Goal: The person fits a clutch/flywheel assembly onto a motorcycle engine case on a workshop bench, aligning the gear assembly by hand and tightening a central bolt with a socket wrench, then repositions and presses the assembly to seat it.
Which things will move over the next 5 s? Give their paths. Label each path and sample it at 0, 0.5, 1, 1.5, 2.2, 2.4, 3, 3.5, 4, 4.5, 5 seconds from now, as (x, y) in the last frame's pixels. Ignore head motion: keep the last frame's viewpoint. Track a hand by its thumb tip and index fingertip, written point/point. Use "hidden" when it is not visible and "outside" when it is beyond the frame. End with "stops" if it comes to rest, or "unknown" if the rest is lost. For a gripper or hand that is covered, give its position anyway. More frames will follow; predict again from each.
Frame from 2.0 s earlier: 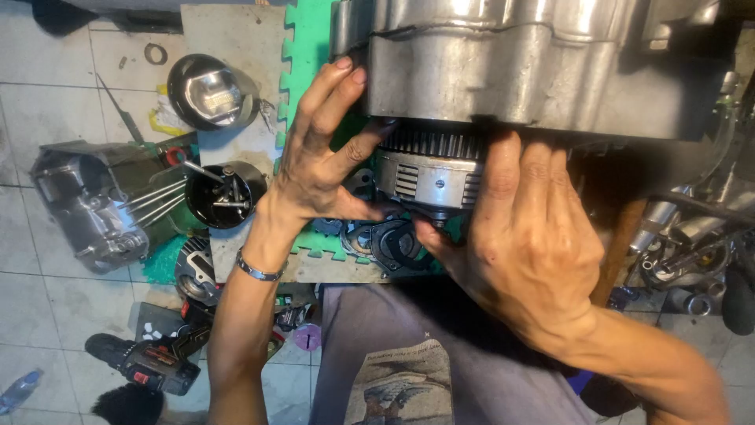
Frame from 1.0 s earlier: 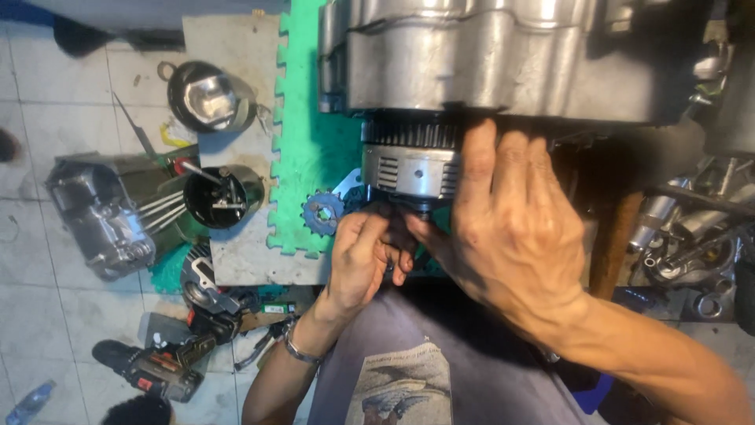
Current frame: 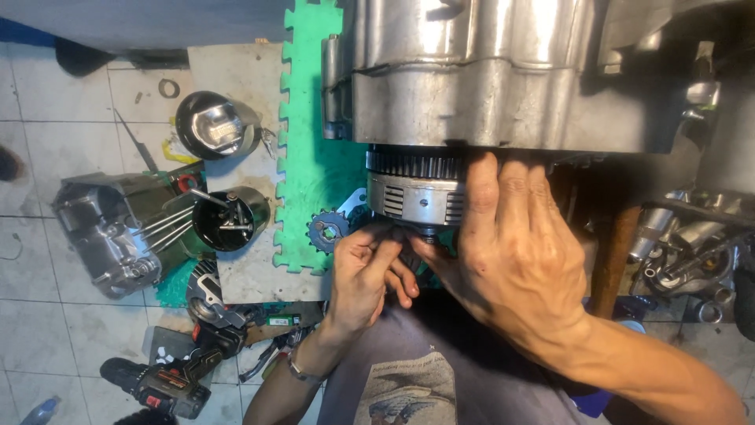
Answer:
left hand: (395, 238)/(409, 244) (403, 241)/(393, 237) (411, 206)/(410, 148) (397, 179)/(406, 142) (395, 172)/(416, 164) (407, 194)/(412, 147) (412, 198)/(409, 165) (415, 191)/(439, 199) (429, 235)/(398, 182) (414, 216)/(367, 162) (406, 171)/(406, 154)
right hand: (423, 238)/(492, 152) (422, 235)/(491, 150) (417, 240)/(492, 152) (421, 237)/(495, 133) (544, 262)/(562, 214) (514, 262)/(554, 206) (532, 294)/(562, 219) (511, 280)/(542, 217) (497, 278)/(541, 221) (510, 244)/(483, 191) (529, 208)/(421, 183)

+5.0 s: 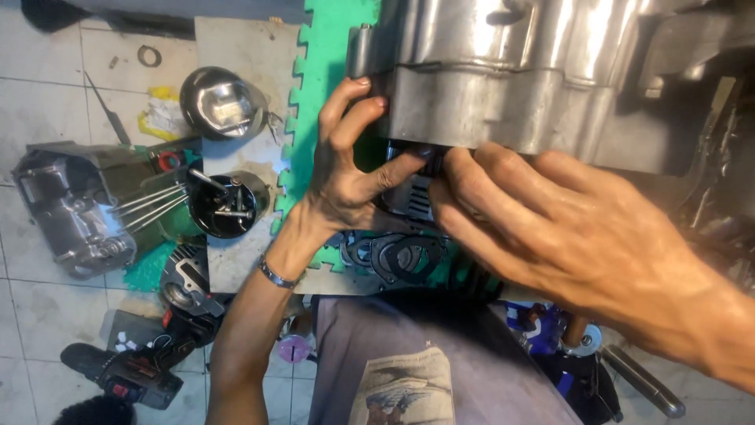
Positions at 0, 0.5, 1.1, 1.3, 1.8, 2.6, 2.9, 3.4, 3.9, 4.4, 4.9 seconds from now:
left hand: (422, 177)/(430, 163) (417, 192)/(423, 153) (420, 238)/(398, 231) (429, 229)/(406, 227) (403, 236)/(396, 217) (413, 232)/(403, 233) (421, 230)/(430, 235) (428, 225)/(408, 224) (398, 221)/(409, 204) (403, 218)/(405, 206) (396, 214)/(395, 204)
right hand: (547, 224)/(447, 195) (532, 244)/(447, 181) (537, 283)/(569, 231) (528, 261)/(558, 232) (564, 277)/(605, 241) (544, 295)/(566, 297) (455, 315)/(465, 315) (448, 265)/(450, 256) (424, 250)/(417, 256) (420, 235)/(418, 242) (420, 231)/(414, 238)

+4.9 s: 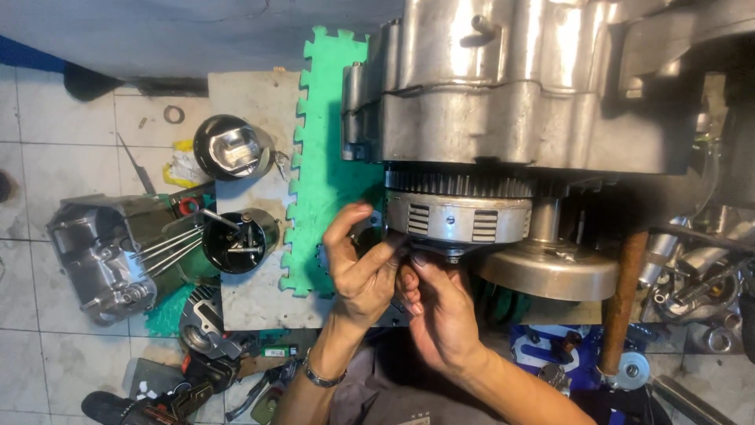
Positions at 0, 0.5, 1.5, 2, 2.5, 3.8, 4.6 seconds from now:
left hand: (398, 244)/(396, 234) (407, 254)/(377, 215) (403, 261)/(414, 198) (397, 233)/(411, 189) (408, 260)/(420, 194) (408, 279)/(416, 291) (418, 268)/(426, 265)
right hand: (423, 261)/(418, 268) (427, 262)/(421, 269) (429, 257)/(424, 262) (423, 257)/(417, 261) (424, 258)/(413, 263) (436, 264)/(421, 262) (441, 266)/(427, 289)

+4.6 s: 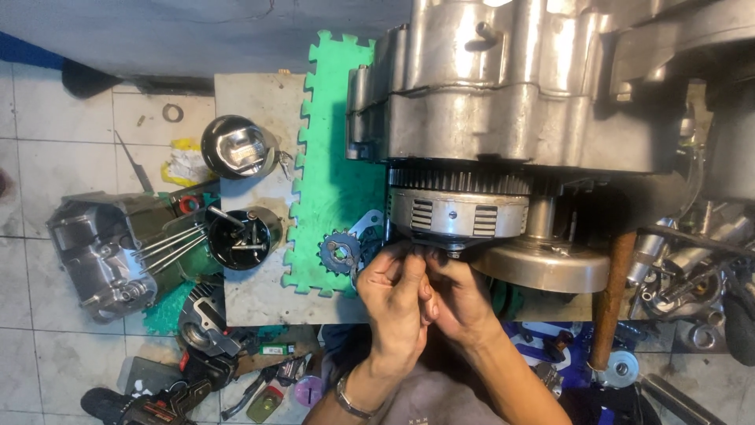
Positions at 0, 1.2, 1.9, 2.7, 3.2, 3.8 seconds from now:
left hand: (416, 254)/(424, 253) (427, 238)/(419, 149) (400, 254)/(406, 150) (430, 268)/(410, 233) (406, 244)/(403, 225) (399, 251)/(381, 235)
right hand: (438, 255)/(424, 277) (480, 275)/(543, 229) (489, 194)/(435, 157) (478, 206)/(430, 169) (475, 199)/(431, 162) (461, 203)/(435, 169)

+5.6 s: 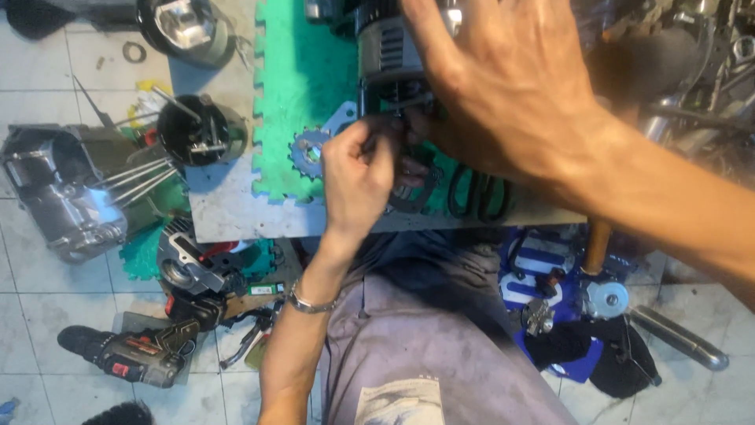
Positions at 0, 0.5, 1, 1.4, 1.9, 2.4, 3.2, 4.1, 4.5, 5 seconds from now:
left hand: (396, 129)/(403, 131) (401, 129)/(406, 126) (401, 128)/(402, 124) (382, 109)/(406, 127) (378, 112)/(401, 119) (392, 118)/(411, 127) (392, 116)/(391, 113) (388, 101)/(415, 105) (397, 109)/(403, 111) (395, 108)/(398, 113)

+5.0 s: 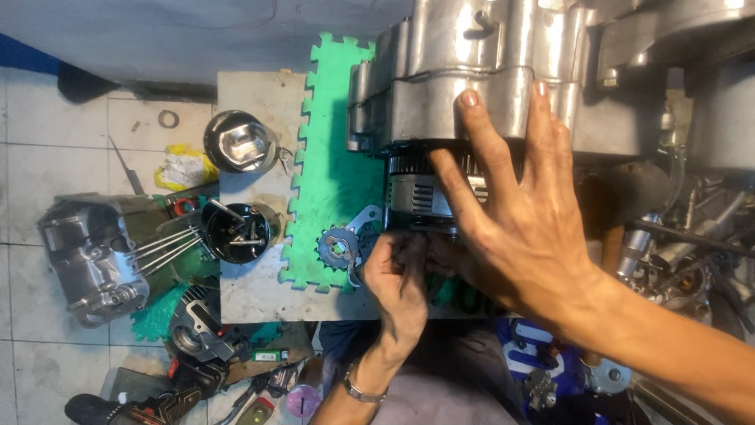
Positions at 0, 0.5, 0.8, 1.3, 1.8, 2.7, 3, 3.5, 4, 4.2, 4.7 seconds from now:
silver motorcycle engine case with clutch assembly: (507, 116) (507, 116) (507, 116) (507, 116) (507, 116) (538, 89) (539, 62) (535, 48) (539, 39) (553, 39) (550, 55)
left hand: (421, 242)/(423, 245) (409, 241)/(433, 251) (419, 240)/(422, 238) (409, 243)/(404, 239) (422, 225)/(435, 136) (474, 235)/(461, 110) (478, 222)/(447, 87) (481, 223)/(440, 71) (477, 228)/(540, 100) (492, 220)/(532, 74) (441, 200)/(517, 109)
right hand: (486, 180)/(439, 152) (481, 186)/(434, 152) (481, 187)/(439, 153) (484, 187)/(440, 157) (477, 270)/(519, 215) (538, 258)/(636, 209) (551, 254)/(657, 194) (571, 240)/(688, 177) (545, 220)/(695, 181) (492, 210)/(583, 159) (459, 218)/(525, 173)

